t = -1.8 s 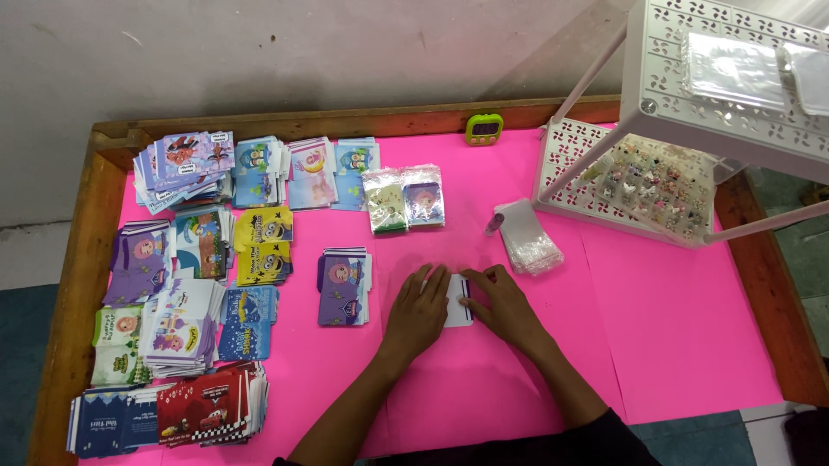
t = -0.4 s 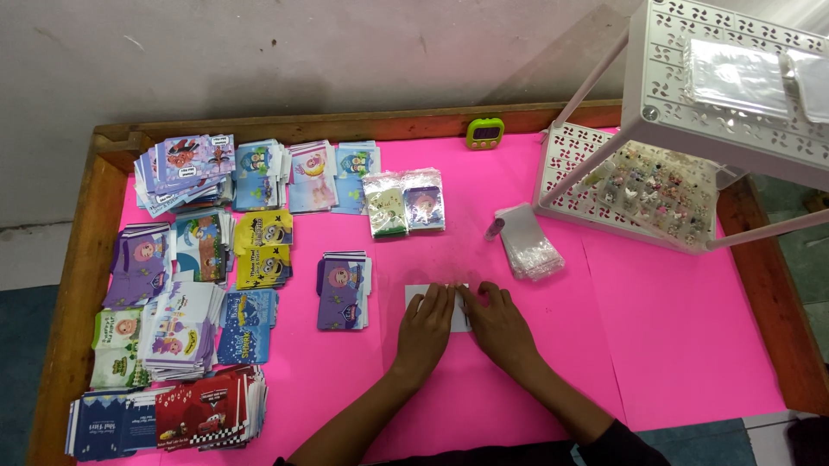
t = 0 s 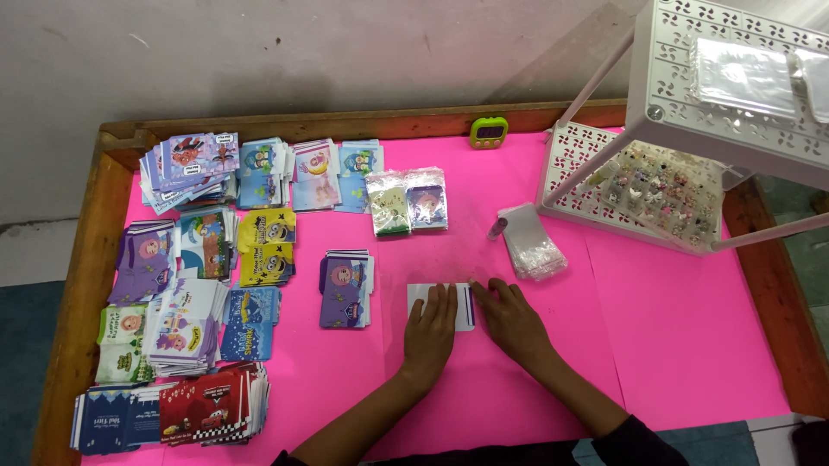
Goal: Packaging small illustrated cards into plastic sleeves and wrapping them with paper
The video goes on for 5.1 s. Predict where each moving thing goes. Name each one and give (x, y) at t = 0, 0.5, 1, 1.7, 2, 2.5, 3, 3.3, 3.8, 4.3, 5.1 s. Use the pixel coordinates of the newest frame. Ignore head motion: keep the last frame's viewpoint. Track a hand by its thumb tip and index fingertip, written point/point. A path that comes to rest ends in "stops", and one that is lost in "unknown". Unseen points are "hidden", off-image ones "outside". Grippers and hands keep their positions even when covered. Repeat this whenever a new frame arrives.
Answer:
purple illustrated card envelope: (440, 307) (440, 306) (440, 307) (440, 306) (440, 306) (441, 307) (440, 307) (441, 307) (442, 307) (447, 251) (471, 264)
left hand: (445, 309)/(453, 290) (441, 313)/(446, 291) (442, 311)/(444, 290) (442, 315)/(447, 291) (443, 315)/(447, 292) (440, 314)/(445, 293) (440, 311)/(443, 293) (439, 315)/(444, 287) (442, 316)/(446, 287) (479, 327)/(470, 328) (441, 287)/(442, 287)
right hand: (484, 304)/(471, 287) (452, 277)/(467, 293) (453, 286)/(461, 296) (455, 282)/(463, 294) (458, 284)/(469, 295) (457, 283)/(466, 296) (449, 285)/(460, 297) (472, 285)/(484, 298) (469, 290)/(468, 279) (476, 275)/(474, 264) (463, 271)/(458, 306)

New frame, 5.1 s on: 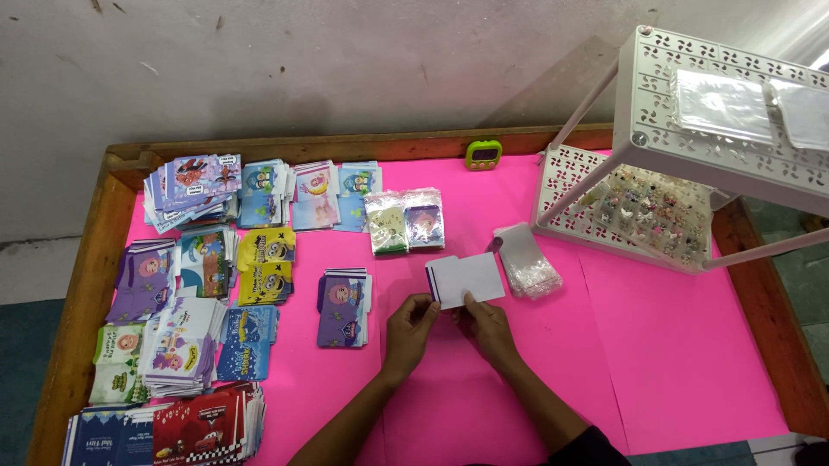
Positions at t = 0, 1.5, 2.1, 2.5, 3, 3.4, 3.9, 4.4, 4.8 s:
purple illustrated card envelope: (465, 280) (462, 293) (460, 294) (446, 285) (449, 286) (452, 293) (459, 302) stops
left hand: (436, 303)/(437, 302) (448, 312)/(448, 306) (449, 314)/(449, 311) (435, 304)/(437, 302) (435, 305)/(437, 302) (439, 308)/(440, 307) (440, 315)/(445, 311) stops
right hand: (457, 286)/(453, 321) (460, 304)/(461, 297) (455, 307)/(464, 301) (460, 306)/(461, 295) (462, 308)/(465, 294) (459, 307)/(461, 293) (463, 299)/(464, 298) (468, 297)/(471, 299) (475, 294)/(478, 294)

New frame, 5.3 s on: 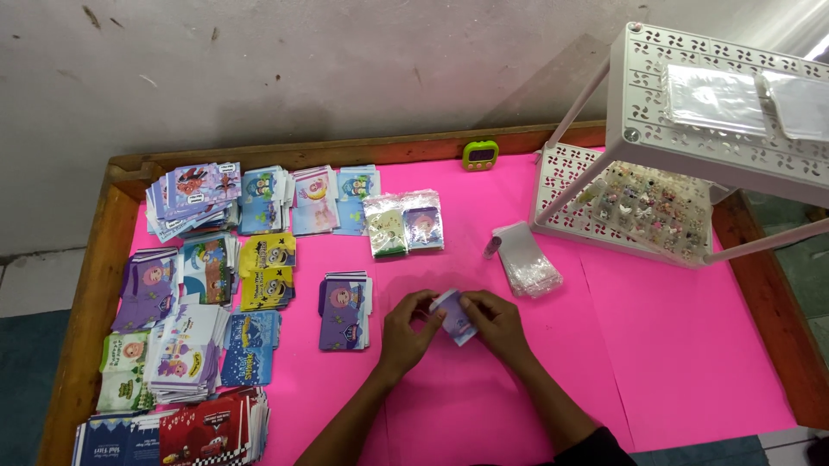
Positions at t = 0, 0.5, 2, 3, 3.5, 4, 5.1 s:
purple illustrated card envelope: (453, 317) (448, 339) (449, 320) (454, 339) (454, 340) (452, 344) (446, 312)
left hand: (443, 309)/(436, 294) (441, 310)/(443, 311) (442, 317)/(439, 307) (445, 316)/(451, 312) (444, 312)/(449, 309) (440, 310)/(443, 315) (423, 299)/(422, 291)
right hand: (462, 302)/(458, 298) (447, 318)/(446, 316) (458, 306)/(449, 303) (454, 315)/(452, 325) (451, 312)/(449, 321) (449, 321)/(448, 326) (459, 305)/(456, 303)

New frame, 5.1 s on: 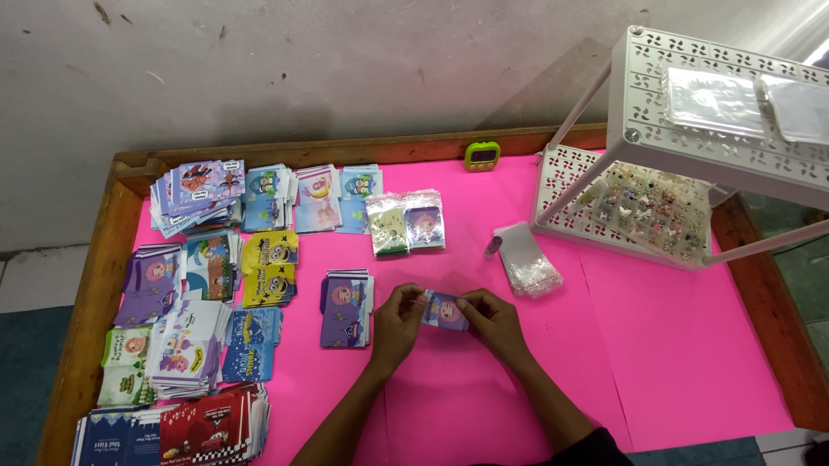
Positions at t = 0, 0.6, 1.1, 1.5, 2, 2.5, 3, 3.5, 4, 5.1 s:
purple illustrated card envelope: (446, 311) (452, 306) (471, 312) (467, 312) (467, 312) (467, 312) (467, 312) (467, 312) (464, 313) (449, 307)
clear plastic sleeve: hidden (520, 257) (519, 258) (449, 298) (455, 312) (451, 315) (450, 314) (443, 307) (419, 294) (417, 288)
clear plastic sleeve: hidden hidden hidden (445, 285) (446, 277) (446, 277) (454, 275) (526, 259) stops
left hand: (423, 297)/(422, 290) (442, 315)/(437, 301) (456, 328)/(457, 305) (450, 321)/(439, 290) (446, 314)/(441, 294) (441, 308)/(437, 295) (443, 309)/(438, 298) (431, 301)/(425, 288) (419, 292)/(415, 280) (429, 299)/(417, 280)
right hand: (458, 304)/(456, 302) (534, 266)/(537, 262) (536, 263)/(538, 261) (463, 308)/(464, 303) (488, 294)/(488, 292) (525, 271)/(526, 266) (489, 288)/(492, 283) (549, 256)/(555, 248) (459, 314)/(467, 296) (463, 306)/(464, 296)

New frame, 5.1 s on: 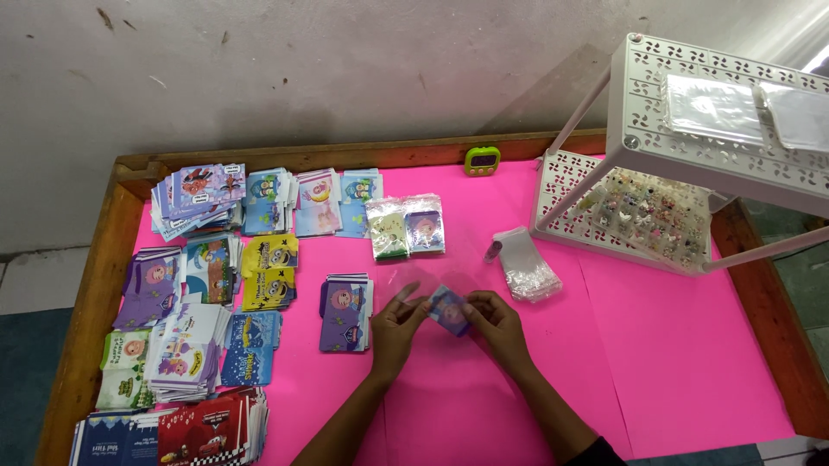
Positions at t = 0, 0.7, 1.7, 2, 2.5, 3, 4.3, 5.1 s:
purple illustrated card envelope: (449, 311) (443, 303) (449, 297) (451, 300) (444, 289) (453, 296) (426, 232) (420, 231)
clear plastic sleeve: (417, 291) (438, 298) (453, 300) (456, 302) (448, 282) (454, 288) (425, 224) (419, 225)
left hand: (429, 303)/(418, 283) (445, 315)/(437, 308) (434, 308)/(433, 303) (434, 306)/(429, 293) (439, 311)/(429, 302) (437, 308)/(435, 302) (450, 321)/(449, 318) (448, 321)/(448, 322)
right hand: (463, 309)/(464, 300) (457, 317)/(457, 304) (464, 315)/(466, 307) (465, 313)/(469, 306) (501, 290)/(470, 292) (464, 311)/(465, 308) (438, 248)/(448, 242) (440, 239)/(450, 240)

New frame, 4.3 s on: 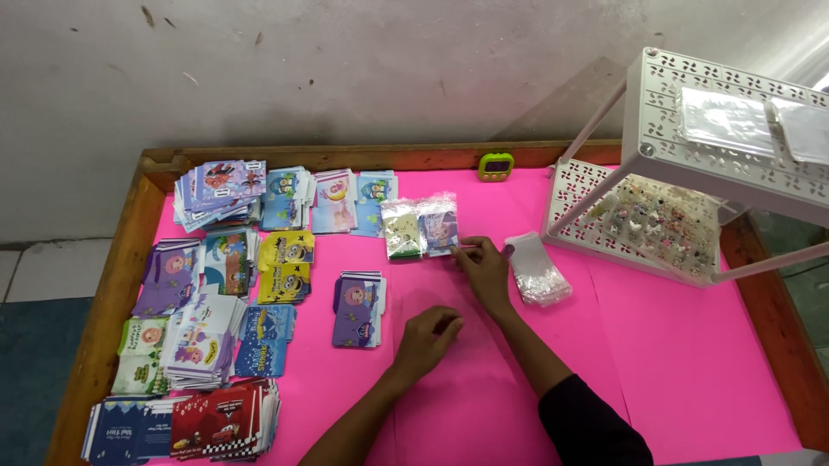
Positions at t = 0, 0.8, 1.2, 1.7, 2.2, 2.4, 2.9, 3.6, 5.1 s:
purple illustrated card envelope: (354, 312) (354, 312) (354, 312) (354, 312) (354, 312) (354, 312) (354, 298) (359, 302) (440, 305)
small purple glue stick: (506, 252) (506, 252) (506, 252) (506, 252) (506, 252) (506, 252) (506, 252) (506, 252) (486, 321)
left hand: (462, 320)/(461, 317) (460, 321)/(460, 321) (459, 323)/(459, 325) (458, 324)/(460, 324) (456, 319)/(456, 317) (406, 296)/(396, 289) (382, 305)/(368, 299) (378, 299)/(372, 308) (448, 321)/(455, 307)
right hand: (452, 250)/(462, 244) (454, 241)/(463, 243) (450, 233)/(455, 229) (443, 229)/(453, 228) (451, 247)/(461, 248) (455, 301)/(461, 292) (464, 321)/(464, 308) (464, 323)/(464, 311) (473, 319)/(480, 311)

